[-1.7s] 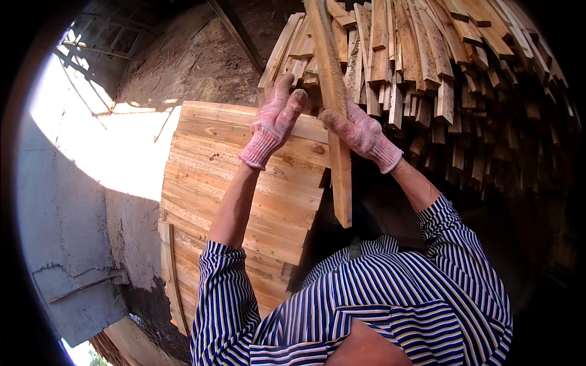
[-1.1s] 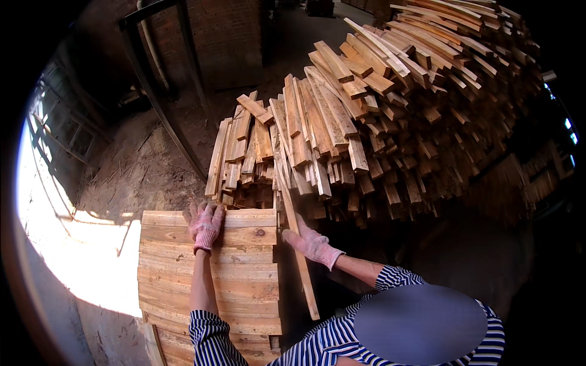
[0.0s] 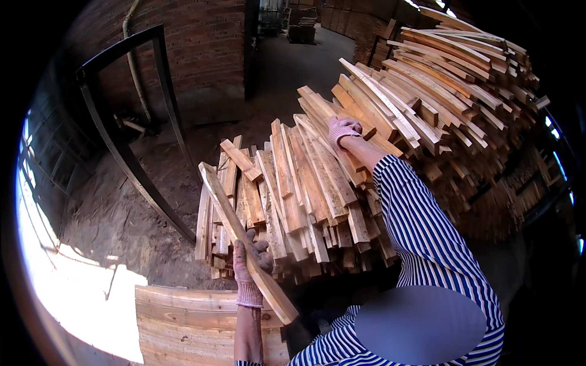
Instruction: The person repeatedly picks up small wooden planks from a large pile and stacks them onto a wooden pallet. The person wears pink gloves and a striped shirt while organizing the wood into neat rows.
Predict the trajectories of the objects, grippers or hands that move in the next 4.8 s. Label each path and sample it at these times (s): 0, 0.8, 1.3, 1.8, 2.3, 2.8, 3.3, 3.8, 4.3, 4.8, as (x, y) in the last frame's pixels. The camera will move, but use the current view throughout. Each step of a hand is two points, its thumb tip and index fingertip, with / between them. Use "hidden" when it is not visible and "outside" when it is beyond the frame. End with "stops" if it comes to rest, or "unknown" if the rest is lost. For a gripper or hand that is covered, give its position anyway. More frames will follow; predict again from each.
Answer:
small bundle of wooden planks: (242, 242) (240, 247) (221, 270) (165, 342) outside hidden hidden outside outside outside
small bundle of wooden planks: (331, 124) (333, 130) (334, 135) (149, 324) outside outside outside outside (162, 359) (156, 353)
left hand: (236, 242)/(254, 232) (244, 263)/(260, 239) (219, 280)/(235, 263) (180, 358)/(176, 338) outside unknown
right hand: (335, 139)/(342, 124) (299, 266)/(295, 220) (334, 132)/(334, 132) (265, 364)/(233, 332) outside outside (212, 355)/(189, 355) (198, 360)/(174, 361) (163, 344)/(151, 350) outside

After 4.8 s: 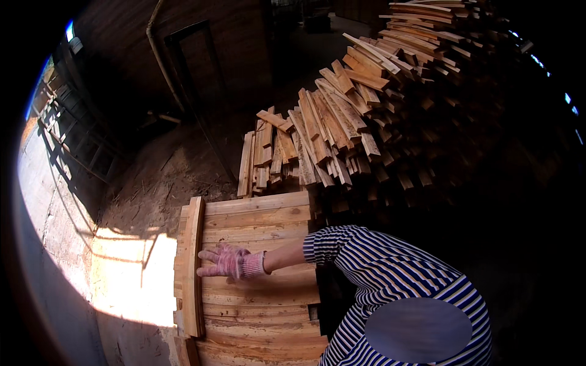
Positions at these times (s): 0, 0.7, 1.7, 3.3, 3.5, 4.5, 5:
small bundle of wooden planks: (188, 353) outside stops
small bundle of wooden planks: hidden (383, 62) (370, 128) (315, 142) (266, 170) (164, 335) outside
small bundle of wooden planks: hidden hidden (380, 111) (304, 126) (253, 149) (191, 212) (288, 259)
left hand: outside (154, 272)/(159, 250) (343, 106)/(362, 104) (296, 127)/(304, 119) (268, 157)/(267, 152) (212, 351)/(176, 342) outside
right hand: (224, 271)/(200, 264) (377, 63)/(378, 53) (412, 118)/(400, 110) (391, 170)/(378, 138) (354, 204)/(332, 162) (252, 231)/(211, 216) (293, 234)/(275, 246)

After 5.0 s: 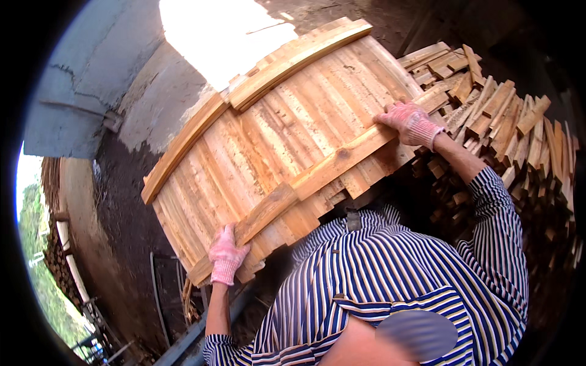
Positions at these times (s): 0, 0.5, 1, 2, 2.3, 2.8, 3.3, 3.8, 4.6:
small bundle of wooden planks: (243, 233) (265, 213) hidden hidden hidden hidden hidden hidden (227, 253)
small bundle of wooden planks: (371, 142) (360, 136) (389, 110) stops
bundle of wooden planks: hidden hidden hidden (563, 150) (557, 151) (545, 130) (528, 143) (514, 124) (231, 21)
left hand: (247, 247)/(232, 226) (241, 250)/(222, 233) (335, 104)/(330, 85) (571, 140)/(561, 149) (559, 140)/(552, 139) (539, 113)/(530, 111) (514, 133)/(511, 138) (494, 162)/(494, 117) (282, 63)/(257, 44)
right hand: (401, 133)/(379, 121) (376, 137)/(362, 129) (495, 131)/(515, 111) (558, 148)/(563, 150) (565, 155)/(571, 159) (542, 129)/(552, 140) (513, 149)/(524, 161) (488, 143)/(482, 131) (291, 92)/(282, 48)

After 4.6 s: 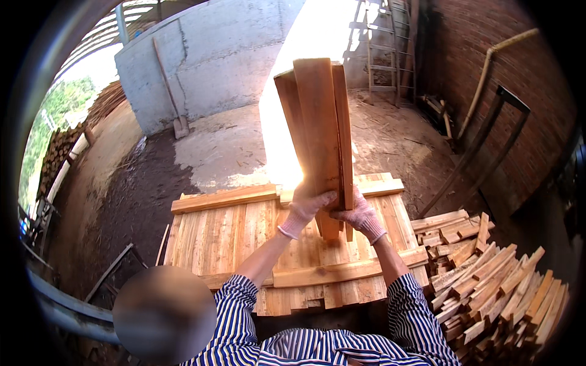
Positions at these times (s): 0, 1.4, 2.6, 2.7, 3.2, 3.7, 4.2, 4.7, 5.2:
bundle of wooden planks: (320, 146) hidden hidden hidden hidden hidden hidden hidden (190, 235)
bundle of rough wooden planks: hidden (528, 287) (521, 292) (523, 291) (515, 282) (513, 289) (494, 275) (490, 286) (500, 227)
left hand: (333, 193)/(326, 171) (405, 210)/(411, 193) (503, 285)/(495, 288) (504, 279)/(498, 282) (500, 278)/(494, 283) (500, 275)/(490, 279) (479, 276)/(478, 278) (467, 277)/(461, 280) (478, 231)/(467, 221)
right hand: (328, 213)/(339, 182) (424, 274)/(441, 262) (489, 299)/(490, 316) (485, 292)/(490, 306) (491, 325)/(490, 325) (495, 287)/(506, 297) (491, 287)/(496, 298) (489, 289)/(477, 285) (480, 249)/(487, 228)

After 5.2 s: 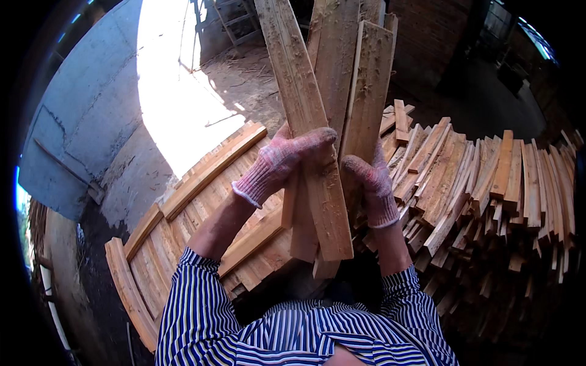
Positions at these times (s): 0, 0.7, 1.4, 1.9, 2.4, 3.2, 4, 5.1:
bundle of rough wooden planks: (325, 128) (138, 160) (218, 220) (145, 248) stops
thick bundle of wooden planks: (513, 171) (513, 171) (513, 171) (513, 171) (514, 173) (494, 165) (485, 176) (442, 163)
left hand: (325, 141)/(320, 132) (186, 199)/(181, 175) (189, 211)/(172, 206) (374, 145)/(372, 123) (498, 160)/(483, 176) (485, 163)/(485, 169) (468, 181)/(460, 194) (424, 168)/(428, 177)
right hand: (345, 160)/(355, 124) (194, 196)/(191, 164) (218, 213)/(231, 182) (451, 224)/(480, 225) (487, 194)/(518, 207) (487, 164)/(501, 170) (484, 171)/(500, 172) (424, 161)/(450, 146)

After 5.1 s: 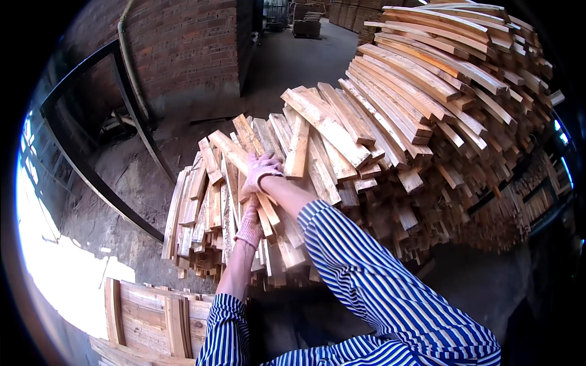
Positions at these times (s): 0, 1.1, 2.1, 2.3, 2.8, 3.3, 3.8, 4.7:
thick bundle of wooden planks: (252, 178) (274, 234) (123, 306) hidden hidden hidden outside hidden
short wooden plank: (346, 113) (346, 113) hidden hidden hidden hidden hidden (332, 116)
left hand: (245, 194)/(258, 195) (263, 237)/(270, 233) outside/(124, 358) unknown
right hand: (236, 192)/(252, 152) (285, 236)/(292, 218) (157, 301)/(146, 287) (94, 356)/(81, 338) unknown

